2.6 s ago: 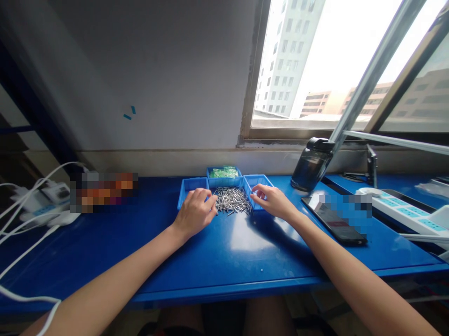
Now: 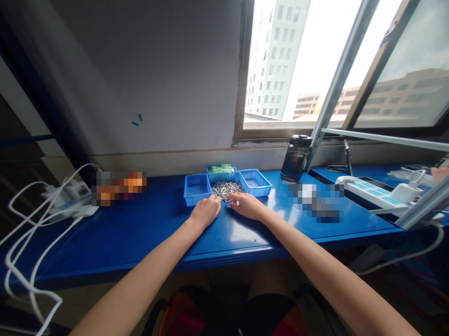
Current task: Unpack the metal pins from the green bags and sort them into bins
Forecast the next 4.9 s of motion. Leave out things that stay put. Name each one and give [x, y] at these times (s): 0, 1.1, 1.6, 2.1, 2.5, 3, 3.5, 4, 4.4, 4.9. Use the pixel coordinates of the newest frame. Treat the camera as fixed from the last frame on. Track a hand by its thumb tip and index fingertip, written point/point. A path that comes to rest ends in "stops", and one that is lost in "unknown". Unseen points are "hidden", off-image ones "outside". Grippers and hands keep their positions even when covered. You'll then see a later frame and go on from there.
left hand: [220, 203]/[218, 205] [227, 209]/[228, 208] [226, 207]/[225, 208] [224, 206]/[224, 207] [224, 205]/[225, 206] [225, 205]/[225, 204] [226, 206]/[228, 205] [226, 206]/[227, 205] [226, 204]/[227, 203] [225, 203]/[223, 205]
right hand: [232, 204]/[227, 201] [232, 205]/[229, 205] [233, 205]/[229, 205] [239, 198]/[234, 199] [232, 205]/[230, 205] stops

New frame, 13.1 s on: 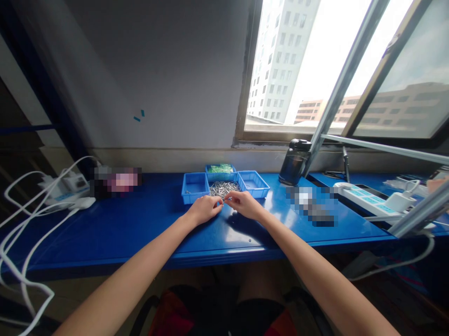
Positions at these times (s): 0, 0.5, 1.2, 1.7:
left hand: [222, 206]/[222, 207] [219, 199]/[220, 199] [204, 186]/[200, 194] [206, 187]/[204, 191]

